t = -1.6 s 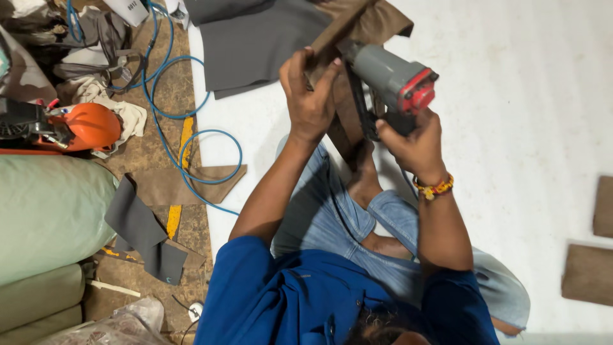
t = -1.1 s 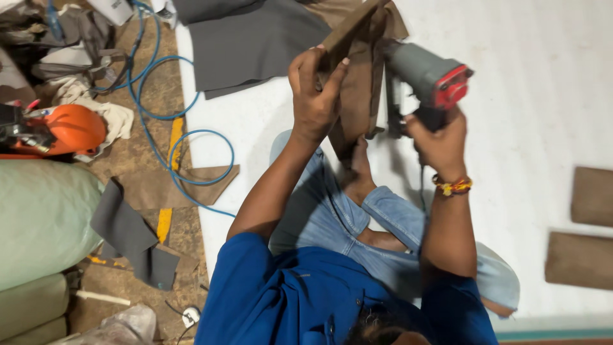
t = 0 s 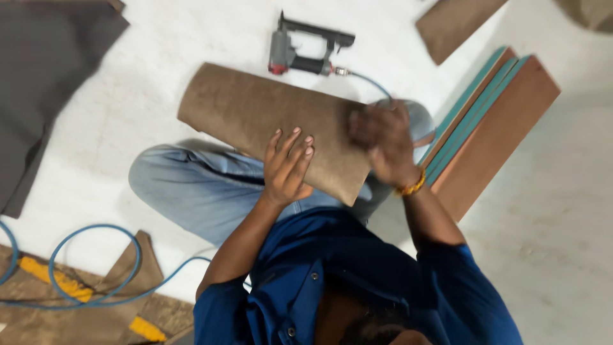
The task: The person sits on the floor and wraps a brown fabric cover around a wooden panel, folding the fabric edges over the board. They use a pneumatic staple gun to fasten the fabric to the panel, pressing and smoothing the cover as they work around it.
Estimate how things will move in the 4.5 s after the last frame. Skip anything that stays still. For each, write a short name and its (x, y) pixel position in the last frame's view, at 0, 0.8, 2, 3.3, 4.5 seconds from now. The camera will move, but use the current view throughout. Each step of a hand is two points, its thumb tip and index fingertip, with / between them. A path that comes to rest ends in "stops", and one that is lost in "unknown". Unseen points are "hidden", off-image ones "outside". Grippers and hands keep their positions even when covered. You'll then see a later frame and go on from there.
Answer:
brown fabric-covered panel: (276, 129) (268, 104) (272, 69) (253, 46) outside
left hand: (317, 179)/(312, 144) (209, 128)/(229, 109) (298, 171)/(260, 154) (174, 198)/(180, 166) (257, 141)/(256, 136)
right hand: (366, 142)/(348, 131) (347, 139)/(346, 107) outside outside outside

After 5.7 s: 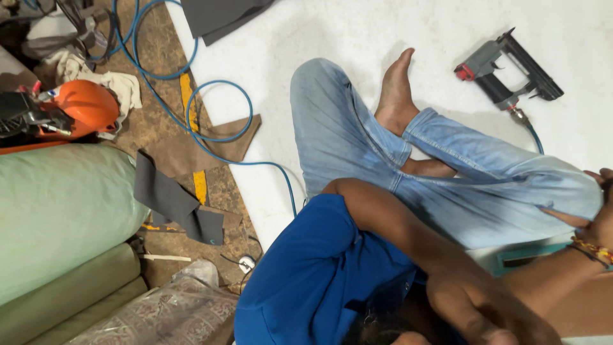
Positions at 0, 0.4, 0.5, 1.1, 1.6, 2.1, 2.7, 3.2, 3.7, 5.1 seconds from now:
grey-backed brown fabric piece: (222, 15) (222, 15) (222, 15) (222, 15) (222, 15) outside outside (323, 7) outside (379, 51)
wooden panel with teal foam: (579, 311) (579, 311) (579, 311) (579, 311) (579, 311) (579, 311) (579, 311) (579, 311) (579, 311) (542, 281)
left hand: (496, 340)/outside (366, 124)/(409, 119) (328, 113)/(376, 107) (279, 139)/(277, 128) (328, 195)/(319, 191) outside (368, 13)/(375, 2) (239, 26)/(217, 17) (263, 20)/(246, 12) (285, 53)/(279, 43)
right hand: outside/(598, 179) (609, 196)/(603, 189) (589, 196)/(596, 189) (505, 155)/(540, 135) (448, 95)/(460, 77) (420, 103)/(425, 88) (413, 48)/(400, 49) (408, 29)/(411, 30) unknown

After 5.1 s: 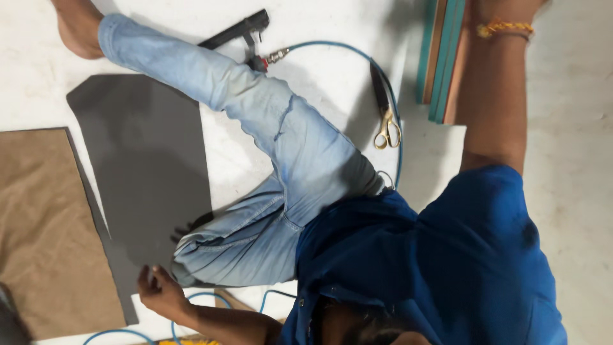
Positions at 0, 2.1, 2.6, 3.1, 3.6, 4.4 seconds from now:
wooden panel with teal foam: (458, 62) (158, 190) (169, 196) (171, 181) (143, 183) (150, 199)
left hand: (156, 266)/(145, 266) (149, 273)/(151, 269) (156, 268)/(159, 264) (157, 272)/(158, 270) (149, 282)/(141, 287) (143, 286)/(139, 279)

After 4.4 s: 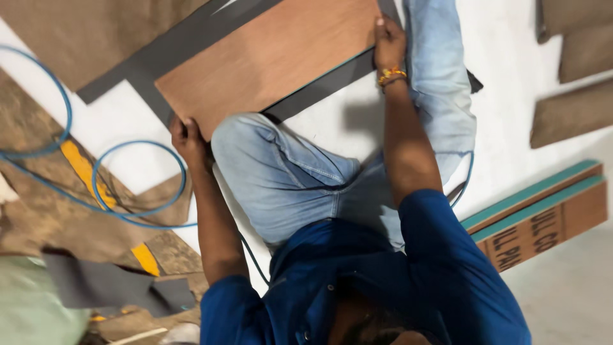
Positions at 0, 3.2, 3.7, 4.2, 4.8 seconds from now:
grey-backed brown fabric piece: (321, 88) (321, 99) (327, 93) (333, 86) (345, 81)
wooden panel with teal foam: (270, 59) (254, 78) stops
left hand: (184, 103)/(179, 91) (147, 101)/(137, 110) (367, 28)/(369, 2) (351, 31)/(356, 10) (361, 28)/(357, 10)

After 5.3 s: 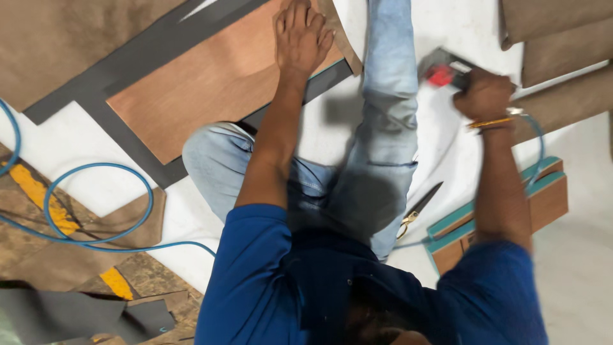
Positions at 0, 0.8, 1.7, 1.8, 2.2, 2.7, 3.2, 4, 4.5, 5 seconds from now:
grey and red pneumatic staple gun: (458, 75) (376, 12) outside outside (464, 121) (452, 124) (449, 125) hidden hidden hidden
grey-backed brown fabric piece: (321, 82) (267, 118) (270, 120) (274, 116) (294, 100) (280, 92) (283, 79) (315, 71) stops
wooden panel with teal foam: (218, 81) (218, 81) (218, 81) (218, 81) (218, 81) (211, 62) (246, 26) (283, 33) (281, 25) (278, 27)
right hand: (459, 89)/(466, 81) (411, 16)/outside (433, 15)/outside (473, 27)/outside (442, 130)/(457, 112) (434, 137)/(439, 126) (456, 151)/(458, 149) (194, 86)/(180, 74) (188, 94)/(182, 84) (189, 86)/(172, 70)

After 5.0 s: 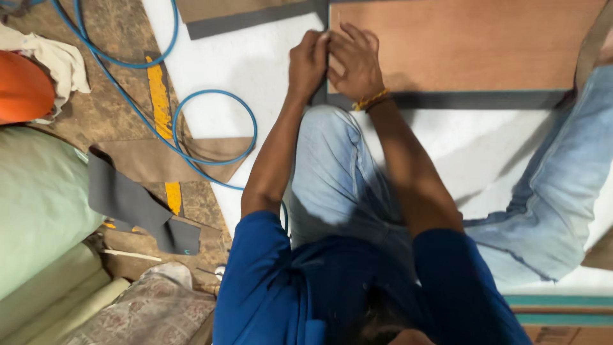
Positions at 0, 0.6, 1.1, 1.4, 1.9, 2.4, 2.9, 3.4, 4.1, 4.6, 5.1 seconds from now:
grey and red pneumatic staple gun: hidden hidden (554, 220) (557, 223) outside (381, 45) (360, 43) outside (499, 267) (496, 266) (516, 293)
grey-backed brown fabric piece: (455, 100) (426, 93) (427, 88) (426, 88) (417, 90) (430, 97) (435, 95) (447, 91) (442, 92) (464, 100) (463, 138)
wooden panel with teal foam: (455, 43) (460, 48) (434, 47) (447, 41) (442, 44) (454, 41) (454, 41) (454, 41) (462, 35) (481, 30) (492, 90)
left hand: (321, 31)/(322, 32) (334, 56)/(339, 47) (333, 56)/(336, 37) (338, 57)/(344, 34) (346, 61)/(350, 24) (351, 62)/(350, 26) (356, 61)/(353, 21) (355, 60)/(354, 20) outside/(355, 5) (353, 6)/outside (390, 144)/(381, 109)
right hand: (327, 60)/(323, 38) (429, 51)/(429, 33) (532, 207)/(544, 207) (534, 211)/(549, 211) outside (406, 66)/(412, 44) (390, 64)/(397, 43) outside (475, 256)/(502, 260) (514, 252)/(524, 253) (510, 136)/(539, 127)

